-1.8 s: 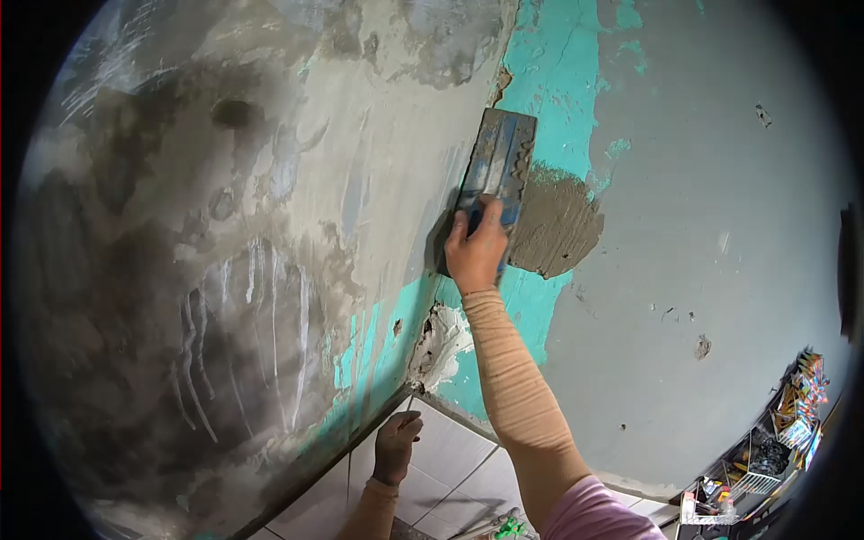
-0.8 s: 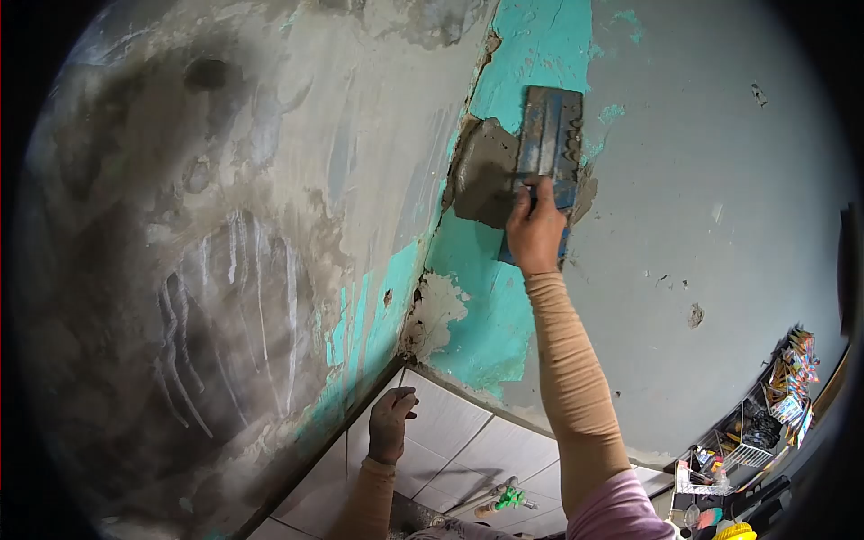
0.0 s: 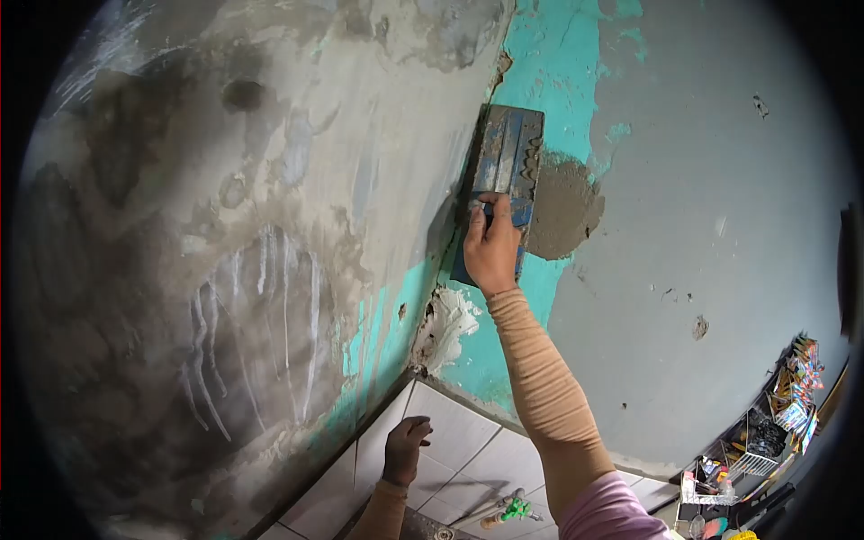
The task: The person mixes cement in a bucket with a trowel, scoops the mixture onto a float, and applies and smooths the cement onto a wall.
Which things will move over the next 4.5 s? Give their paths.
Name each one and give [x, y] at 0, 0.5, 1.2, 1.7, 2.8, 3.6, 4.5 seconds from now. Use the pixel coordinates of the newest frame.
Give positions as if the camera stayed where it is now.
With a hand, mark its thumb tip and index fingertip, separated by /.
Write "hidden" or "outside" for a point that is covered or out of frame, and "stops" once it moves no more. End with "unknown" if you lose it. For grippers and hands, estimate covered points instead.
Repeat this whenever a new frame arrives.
rectangular blue plastering float: [499, 192] [503, 181] [540, 205] [497, 189] [496, 178] [497, 197] [566, 117]
left hand: [426, 426]/[429, 421] [415, 423]/[419, 419] [402, 433]/[406, 429] [393, 435]/[398, 432] [381, 451]/[386, 448] [376, 456]/[383, 448] [341, 479]/[348, 472]
right hand: [482, 208]/[486, 201] [482, 197]/[487, 188] [521, 224]/[527, 215] [477, 207]/[483, 197] [474, 196]/[480, 185] [475, 217]/[481, 206] [546, 120]/[556, 111]

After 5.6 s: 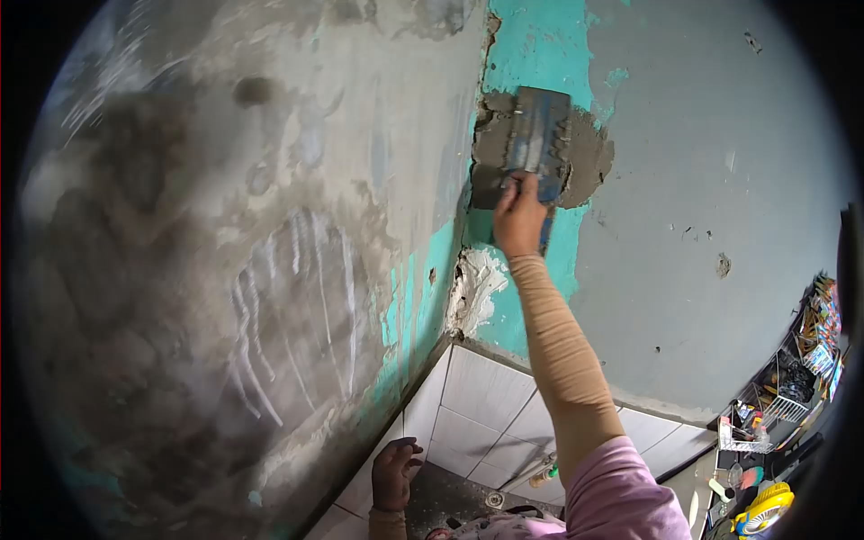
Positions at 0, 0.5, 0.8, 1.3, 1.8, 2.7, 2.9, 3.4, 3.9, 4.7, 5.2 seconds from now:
rectangular blue plastering float: [533, 169] [501, 141] [507, 109] [589, 38] [530, 163] [570, 136] [599, 133] [602, 135] [499, 141] [628, 134] [496, 169]
left hand: [408, 448]/[414, 442] [418, 439]/[423, 432] [411, 448]/[417, 442] [400, 448]/[405, 441] [436, 436]/[442, 430] [425, 440]/[432, 436] [417, 448]/[424, 443] [424, 449]/[431, 443] [434, 446]/[440, 442] [408, 460]/[415, 454] [435, 457]/[442, 451]
right hand: [514, 182]/[516, 177] [479, 151]/[484, 147] [489, 116]/[494, 112] [572, 24]/[576, 24] [521, 176]/[522, 170] [560, 150]/[562, 142] [588, 151]/[590, 141] [595, 156]/[595, 146] [477, 161]/[481, 151] [614, 147]/[616, 138] [478, 188]/[482, 180]

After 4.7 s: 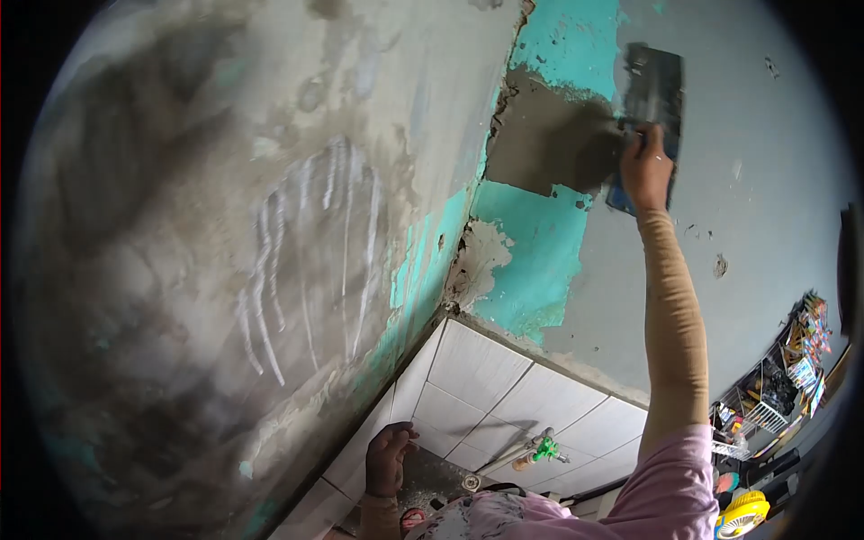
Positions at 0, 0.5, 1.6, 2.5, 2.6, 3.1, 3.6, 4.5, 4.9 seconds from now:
rectangular blue plastering float: [648, 127] [519, 141] [551, 50] [532, 113] [527, 111] [564, 123] [566, 123] [609, 145] [695, 175]
left hand: [403, 433]/[410, 426] [431, 431]/[437, 425] [399, 438]/[406, 432] [438, 416]/[442, 411] [436, 416]/[440, 412] [437, 422]/[443, 416] [420, 437]/[426, 433] [420, 433]/[428, 427] [420, 443]/[426, 438]
right hand: [634, 137]/[636, 129] [500, 158]/[504, 150] [536, 50]/[541, 46] [515, 124]/[518, 117] [505, 122]/[509, 116] [546, 137]/[551, 130] [546, 140]/[553, 132] [593, 158]/[598, 150] [676, 180]/[683, 175]

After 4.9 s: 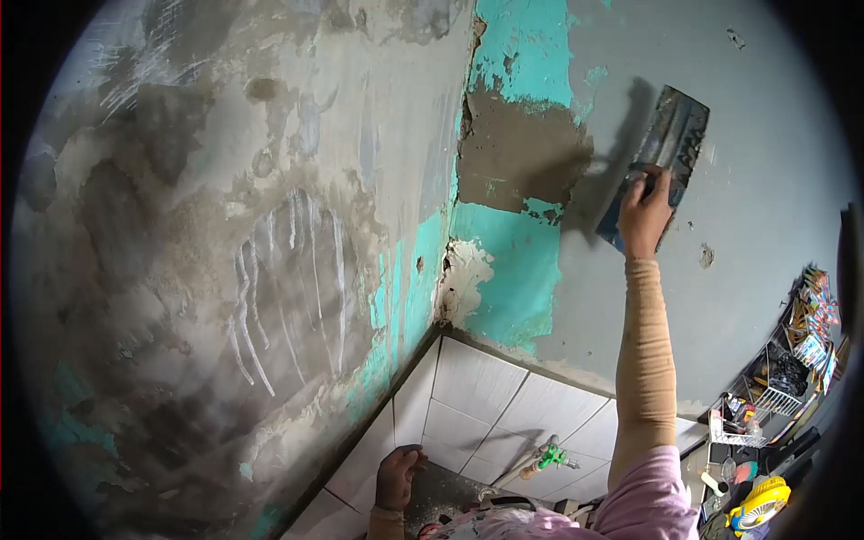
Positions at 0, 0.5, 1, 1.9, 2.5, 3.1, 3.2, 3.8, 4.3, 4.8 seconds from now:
rectangular blue plastering float: [657, 167] [557, 143] [549, 130] [562, 86] [612, 201] [482, 509] outside hidden hidden hidden
left hand: [413, 453]/[420, 448] [436, 443]/[441, 441] [450, 432]/[455, 429] [438, 434]/[443, 432] [438, 465]/[444, 461] outside outside unknown
right hand: [637, 176]/[645, 170] [567, 163]/[566, 151] [546, 134]/[547, 128] [557, 83]/[556, 74] [632, 216]/[630, 204] [505, 510]/[502, 516] outside unknown

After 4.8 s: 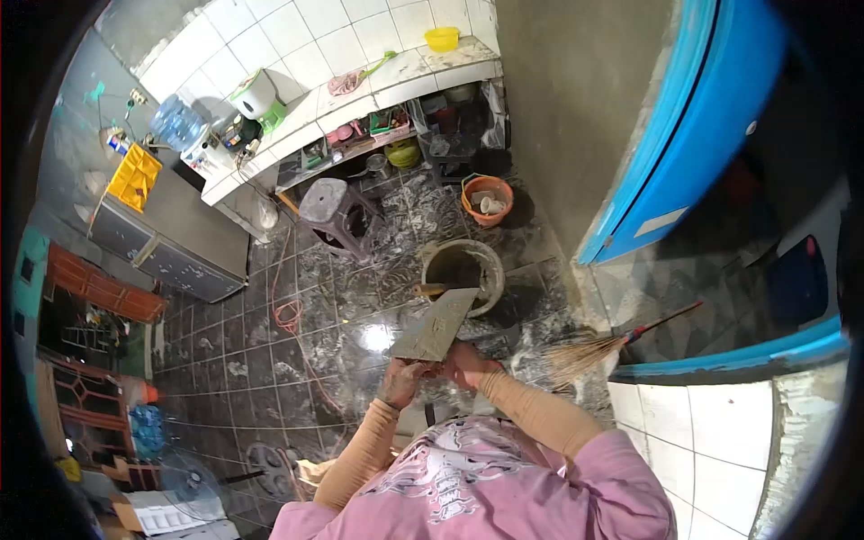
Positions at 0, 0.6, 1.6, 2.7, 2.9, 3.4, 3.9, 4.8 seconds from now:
rectangular blue plastering float: [436, 328] [400, 242] [436, 226] [434, 226] [435, 231] [448, 246] [438, 235] [441, 230]
wooden-handled pointed trowel: [439, 288] [451, 284] [448, 283] [447, 268] [450, 266] [409, 244] [427, 270] [427, 273]
left hand: [428, 361]/[434, 353] [371, 255]/[382, 250] [408, 223]/[415, 223] [416, 210]/[425, 213] [417, 212]/[428, 216] [435, 230]/[444, 235] [427, 214]/[437, 221] [424, 208]/[428, 208]
right hand: [441, 341]/[430, 339] [419, 284]/[446, 290] [440, 280]/[440, 288] [434, 280]/[433, 283] [440, 278]/[435, 283] [378, 280]/[390, 281] [402, 298]/[417, 302] [398, 297]/[411, 301]

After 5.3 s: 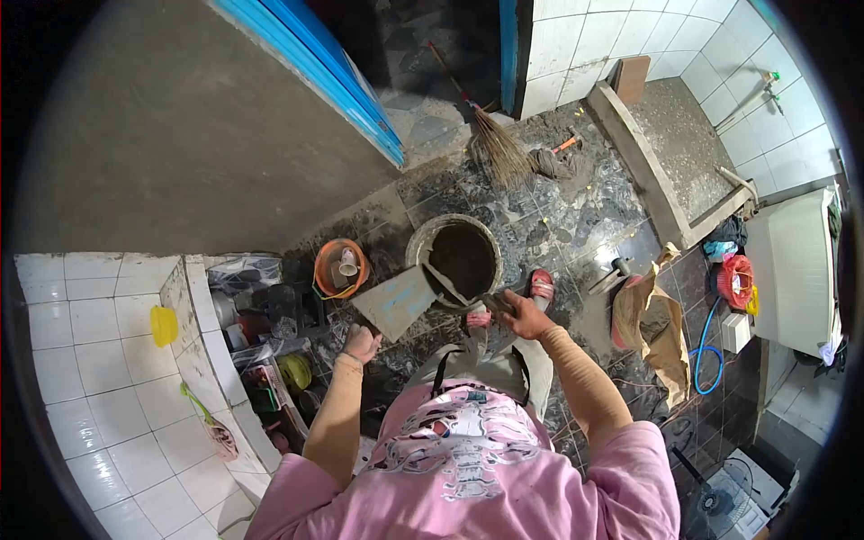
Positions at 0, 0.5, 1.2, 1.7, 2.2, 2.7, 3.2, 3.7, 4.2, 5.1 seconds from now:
rectangular blue plastering float: [396, 302] [413, 283] [407, 292] [411, 283] [413, 282] [410, 278] [395, 282] [411, 272] [391, 295] [394, 312]
wooden-handled pointed trowel: [466, 300] [438, 324] [452, 301] [433, 309] [433, 317] [424, 317] [466, 283] [437, 316] [458, 279] [454, 290]
left hand: [377, 331]/[376, 329] [391, 307]/[395, 298] [384, 313]/[385, 311] [385, 301]/[392, 295] [396, 294]/[401, 282] [394, 295]/[398, 283] [372, 305]/[377, 294] [385, 296]/[392, 291] [365, 318]/[373, 306] [371, 339]/[382, 322]
right hand: [504, 316]/[500, 295] [496, 347]/[487, 323] [503, 327]/[495, 309] [490, 338]/[485, 308] [490, 345]/[483, 317] [476, 342]/[470, 313] [504, 315]/[505, 295] [490, 349]/[484, 322] [485, 305]/[486, 301] [483, 319]/[489, 301]

